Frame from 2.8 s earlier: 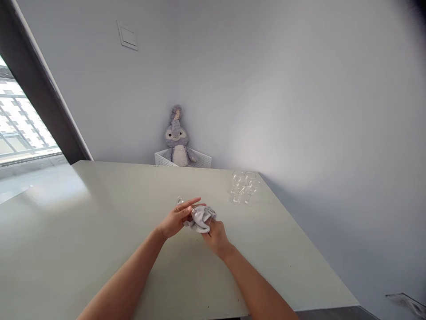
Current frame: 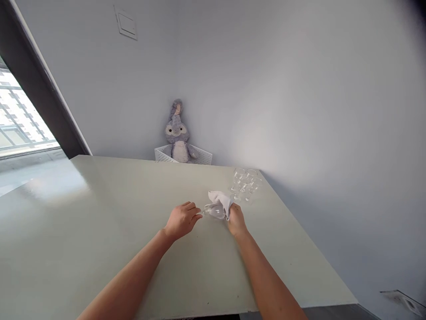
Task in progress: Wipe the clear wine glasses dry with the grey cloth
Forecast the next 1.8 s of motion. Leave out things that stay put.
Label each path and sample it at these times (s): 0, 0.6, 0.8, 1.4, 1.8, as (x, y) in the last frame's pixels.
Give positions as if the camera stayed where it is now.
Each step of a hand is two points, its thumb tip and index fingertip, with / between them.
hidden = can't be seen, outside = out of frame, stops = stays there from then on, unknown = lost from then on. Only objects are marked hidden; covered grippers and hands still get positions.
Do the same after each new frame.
clear wine glass: (212, 211) (218, 201) (210, 200) (185, 199) (193, 204)
left hand: (200, 214)/(200, 215) (208, 219)/(209, 203) (203, 210)/(205, 200) (189, 197)/(183, 190) (199, 206)/(187, 196)

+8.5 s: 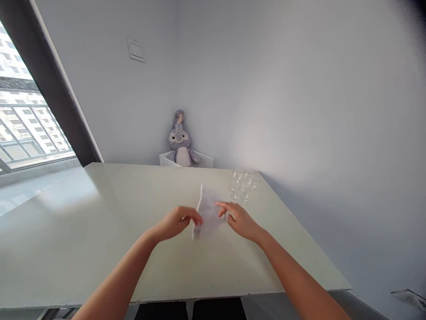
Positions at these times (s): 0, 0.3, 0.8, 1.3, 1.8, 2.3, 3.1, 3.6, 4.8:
grey cloth: (208, 212) (207, 230) (213, 191) (165, 188) (171, 209) (199, 237) (200, 248) (196, 249) (196, 249)
clear wine glass: (240, 193) (240, 193) (240, 193) (240, 193) (240, 193) (240, 193) (240, 193) (200, 197) (146, 188)
clear wine glass: hidden hidden hidden hidden hidden hidden (236, 182) (234, 183) (153, 184)
left hand: (189, 219)/(203, 221) (185, 212)/(192, 212) (200, 235)/(210, 235) (217, 277)/(218, 274) (215, 275)/(217, 271) (190, 234)/(197, 233) (204, 231)/(208, 230) (203, 204)/(201, 199) (152, 197)/(150, 194)
right hand: (232, 214)/(217, 204) (220, 225)/(212, 218) (208, 199)/(209, 193) (158, 197)/(160, 189) (174, 223)/(168, 213) (233, 223)/(228, 216) (230, 208)/(230, 197) (227, 196)/(229, 188) (184, 195)/(185, 189)

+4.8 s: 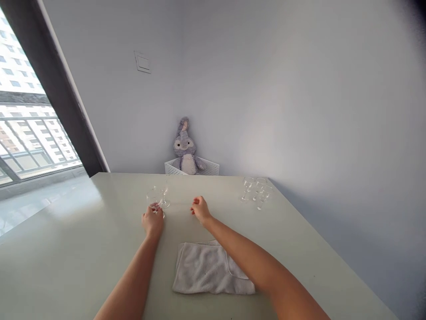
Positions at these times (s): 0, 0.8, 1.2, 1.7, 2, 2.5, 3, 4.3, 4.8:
clear wine glass: (247, 188) (240, 192) (197, 195) (176, 194) stops
clear wine glass: (260, 197) (260, 197) (260, 197) (260, 197) (264, 202) (225, 207) (173, 204) stops
left hand: (160, 209)/(157, 206) (160, 212)/(156, 205) (160, 209)/(157, 206) (160, 206)/(159, 207) (160, 210)/(158, 206) (139, 213)/(144, 211) (141, 212)/(147, 211) (144, 211)/(146, 210) (144, 210)/(143, 210)
right hand: (193, 207)/(194, 200) (233, 196)/(235, 192) (194, 199)/(194, 197) (218, 215)/(218, 212) (263, 209)/(269, 205) (221, 211)/(220, 207) (174, 216)/(170, 211) (222, 200)/(224, 197) (252, 194)/(255, 193)

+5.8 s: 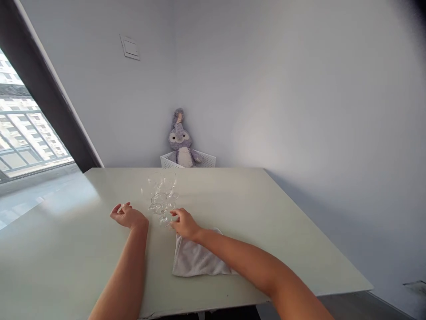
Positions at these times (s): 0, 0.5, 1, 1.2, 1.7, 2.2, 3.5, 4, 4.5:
grey cloth: (198, 256) (203, 229) (214, 183) (238, 181) (266, 191) (208, 218) (283, 270) (312, 253) (322, 258)
left hand: (127, 207)/(121, 206) (132, 209)/(121, 207) (134, 208)/(123, 205) stops
right hand: (171, 223)/(168, 214) (205, 242)/(195, 230) (209, 184)/(208, 180) (234, 179)/(233, 177) (260, 188)/(258, 184) (205, 228)/(199, 218) (280, 243)/(272, 242) (314, 237)/(307, 236) (318, 228)/(317, 226)

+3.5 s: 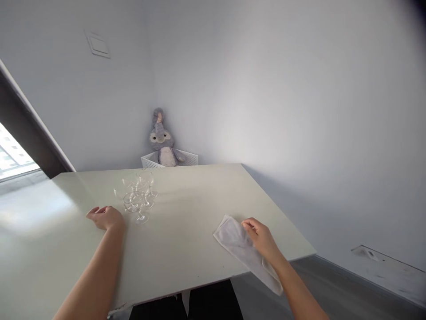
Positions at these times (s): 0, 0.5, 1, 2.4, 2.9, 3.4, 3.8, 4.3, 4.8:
grey cloth: (243, 248) (266, 231) (275, 234) (188, 209) (187, 212) (187, 212) (186, 211) (188, 213) (191, 211)
clear wine glass: (140, 206) (140, 206) (140, 206) (182, 197) (187, 196) (188, 200) (185, 204) (189, 201) (189, 200)
right hand: (244, 226)/(239, 227) (269, 218)/(266, 218) (274, 210)/(275, 209) (191, 208)/(186, 201) (197, 199)/(194, 199) (194, 205)/(191, 205) (187, 216)/(186, 216) (192, 207)/(190, 208) (197, 202)/(192, 204)

